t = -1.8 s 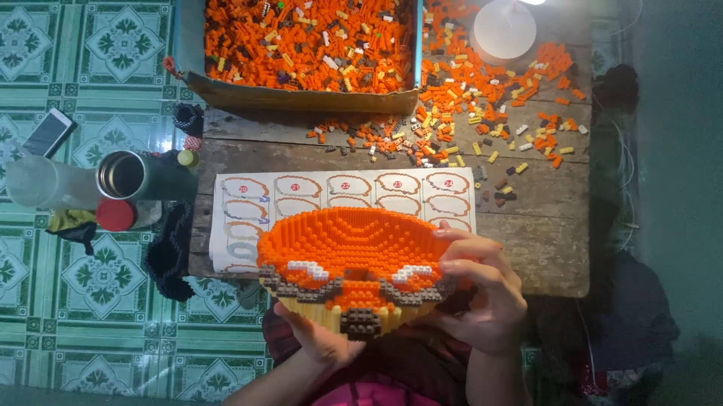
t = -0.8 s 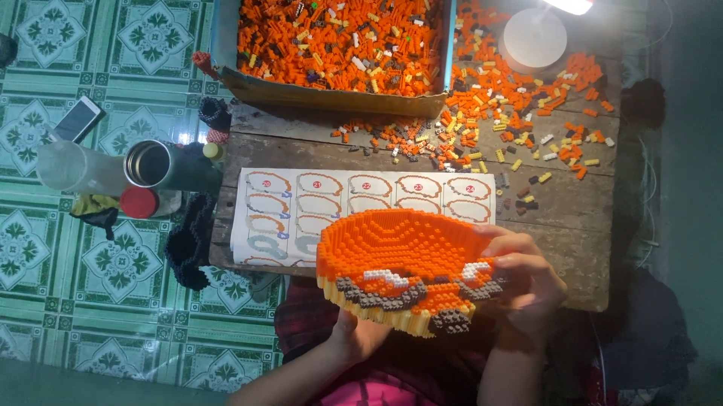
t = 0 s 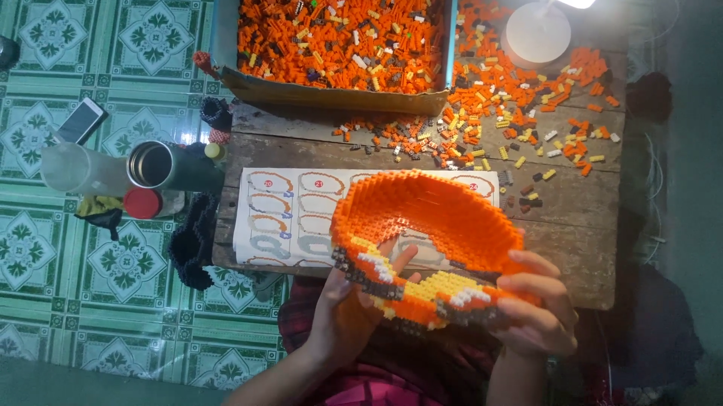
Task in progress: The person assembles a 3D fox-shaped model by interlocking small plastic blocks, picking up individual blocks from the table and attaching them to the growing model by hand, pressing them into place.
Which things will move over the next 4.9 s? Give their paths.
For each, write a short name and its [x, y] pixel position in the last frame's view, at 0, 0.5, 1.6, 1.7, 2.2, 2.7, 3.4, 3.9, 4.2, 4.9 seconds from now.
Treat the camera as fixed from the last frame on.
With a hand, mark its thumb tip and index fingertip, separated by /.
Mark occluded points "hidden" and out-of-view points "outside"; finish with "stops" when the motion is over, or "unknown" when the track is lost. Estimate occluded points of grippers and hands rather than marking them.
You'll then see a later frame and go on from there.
orange fox head block model: [427, 248] [431, 244] [411, 221] [411, 222] [416, 231] [440, 231] [449, 232] [440, 241] [443, 248] [438, 243]
left hand: [349, 283]/[375, 228] [381, 290]/[368, 212] [405, 301]/[338, 200] [409, 303]/[343, 200] [415, 312]/[371, 216] [411, 296]/[397, 216] [414, 291]/[403, 219] [408, 313]/[406, 210] [409, 313]/[406, 211] [410, 279]/[391, 190]
right hand: [469, 305]/[506, 300] [464, 318]/[472, 325] [447, 292]/[461, 258] [446, 315]/[453, 257] [453, 305]/[444, 280] [444, 312]/[437, 291] [442, 313]/[436, 291] [437, 295]/[425, 266] [433, 295]/[423, 270] [430, 309]/[419, 286]

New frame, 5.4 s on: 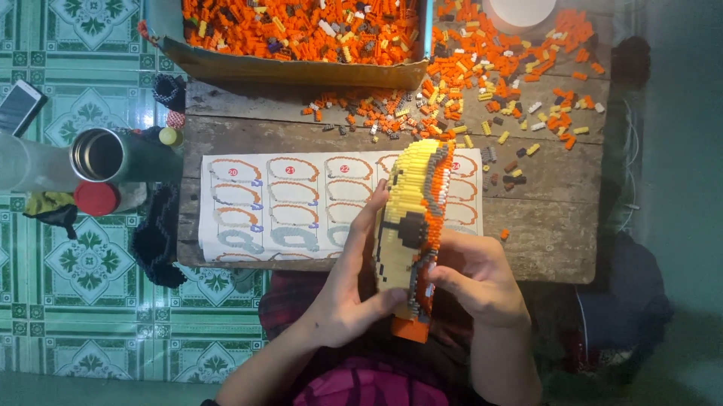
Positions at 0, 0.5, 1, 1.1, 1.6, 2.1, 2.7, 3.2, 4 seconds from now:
left hand: [409, 296]/[387, 191] [401, 300]/[377, 201] [417, 311]/[391, 215] [422, 311]/[396, 217] [426, 311]/[398, 220] [420, 310]/[395, 217] [407, 307]/[374, 205] [412, 310]/[388, 209] [405, 309]/[380, 204]
right hand: [432, 277]/[415, 245] [433, 283]/[421, 234] [446, 308]/[425, 256] [445, 310]/[423, 262] [444, 308]/[421, 271] [439, 308]/[422, 270] [432, 304]/[419, 278] [430, 310]/[414, 285] [429, 300]/[411, 276]

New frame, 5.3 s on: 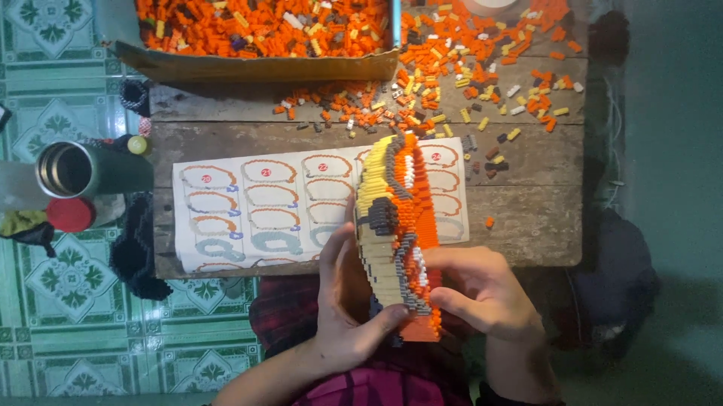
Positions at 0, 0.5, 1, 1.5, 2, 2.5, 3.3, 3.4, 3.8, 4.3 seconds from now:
orange fox head block model: [398, 237] [405, 233] [398, 231] [403, 223] [405, 220] [413, 213] [405, 207] [403, 205] [405, 200] [412, 203]
left hand: [409, 311]/[352, 223] [422, 312]/[365, 253] [413, 302]/[356, 233] [408, 295]/[365, 222] [407, 284]/[359, 214] [407, 285]/[355, 225] [411, 274]/[430, 231] [415, 270]/[430, 228] [421, 257]/[432, 219] [410, 273]/[427, 212]
right hand: [435, 300]/[414, 270] [453, 296]/[443, 267] [446, 298]/[426, 276] [453, 283]/[430, 273] [463, 296]/[444, 256] [449, 296]/[453, 251] [443, 282]/[446, 245] [443, 280]/[443, 244] [442, 274]/[442, 238] [449, 273]/[453, 237]

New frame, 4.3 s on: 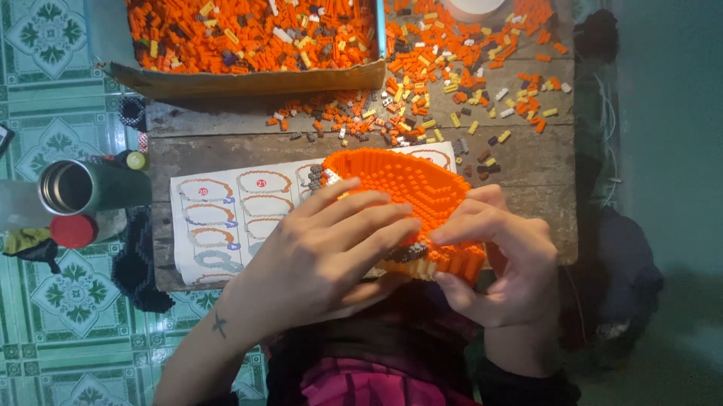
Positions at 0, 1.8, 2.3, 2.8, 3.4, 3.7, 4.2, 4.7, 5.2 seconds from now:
orange fox head block model: [398, 212] hidden hidden [342, 305] [338, 278] [328, 255] [300, 225] [294, 221] [307, 221]

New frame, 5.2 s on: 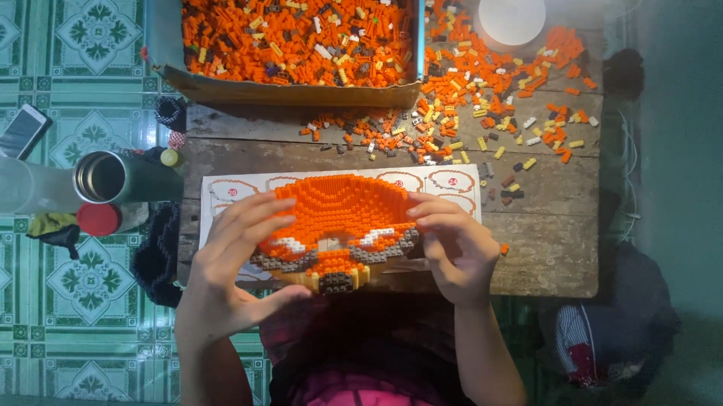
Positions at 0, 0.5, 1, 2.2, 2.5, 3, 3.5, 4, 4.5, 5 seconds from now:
orange fox head block model: [337, 231] [335, 232] [286, 229] [257, 210] [241, 207] [230, 199] [229, 198] [243, 177] [241, 172] [254, 159]
left hand: [314, 294]/[294, 222] [307, 287]/[276, 202] [253, 293]/[214, 248] [216, 286]/[168, 245] [199, 274]/[156, 235] [196, 265]/[141, 204] [184, 269]/[141, 225] [194, 247]/[161, 190] [192, 248]/[155, 189] [176, 274]/[170, 273]
right hand: [421, 240]/[419, 226] [425, 235]/[427, 217] [456, 258]/[457, 235] [445, 292]/[447, 268] [445, 292]/[447, 268] [445, 295]/[448, 272] [446, 296]/[449, 273] [446, 296]/[448, 273] [473, 187]/[465, 165] [451, 121]/[452, 119]

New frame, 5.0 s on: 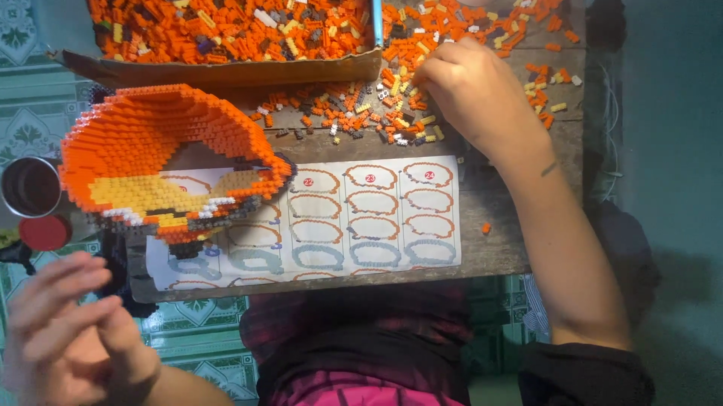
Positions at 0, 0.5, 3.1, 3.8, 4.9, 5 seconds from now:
small orange block: [416, 86] [382, 199] hidden hidden hidden hidden
small orange block: hidden hidden hidden [417, 212] [391, 236] [392, 237]
left hand: [116, 300]/[107, 301] [350, 254]/[361, 223] [461, 87]/[463, 61] [413, 225]/[408, 209] [386, 234]/[386, 234] [386, 236]/[386, 234]
right hand: [424, 83]/[425, 81] [399, 210]/[397, 198] [701, 334]/outside [418, 229]/[423, 213] [418, 230]/[415, 232] [420, 228]/[415, 233]

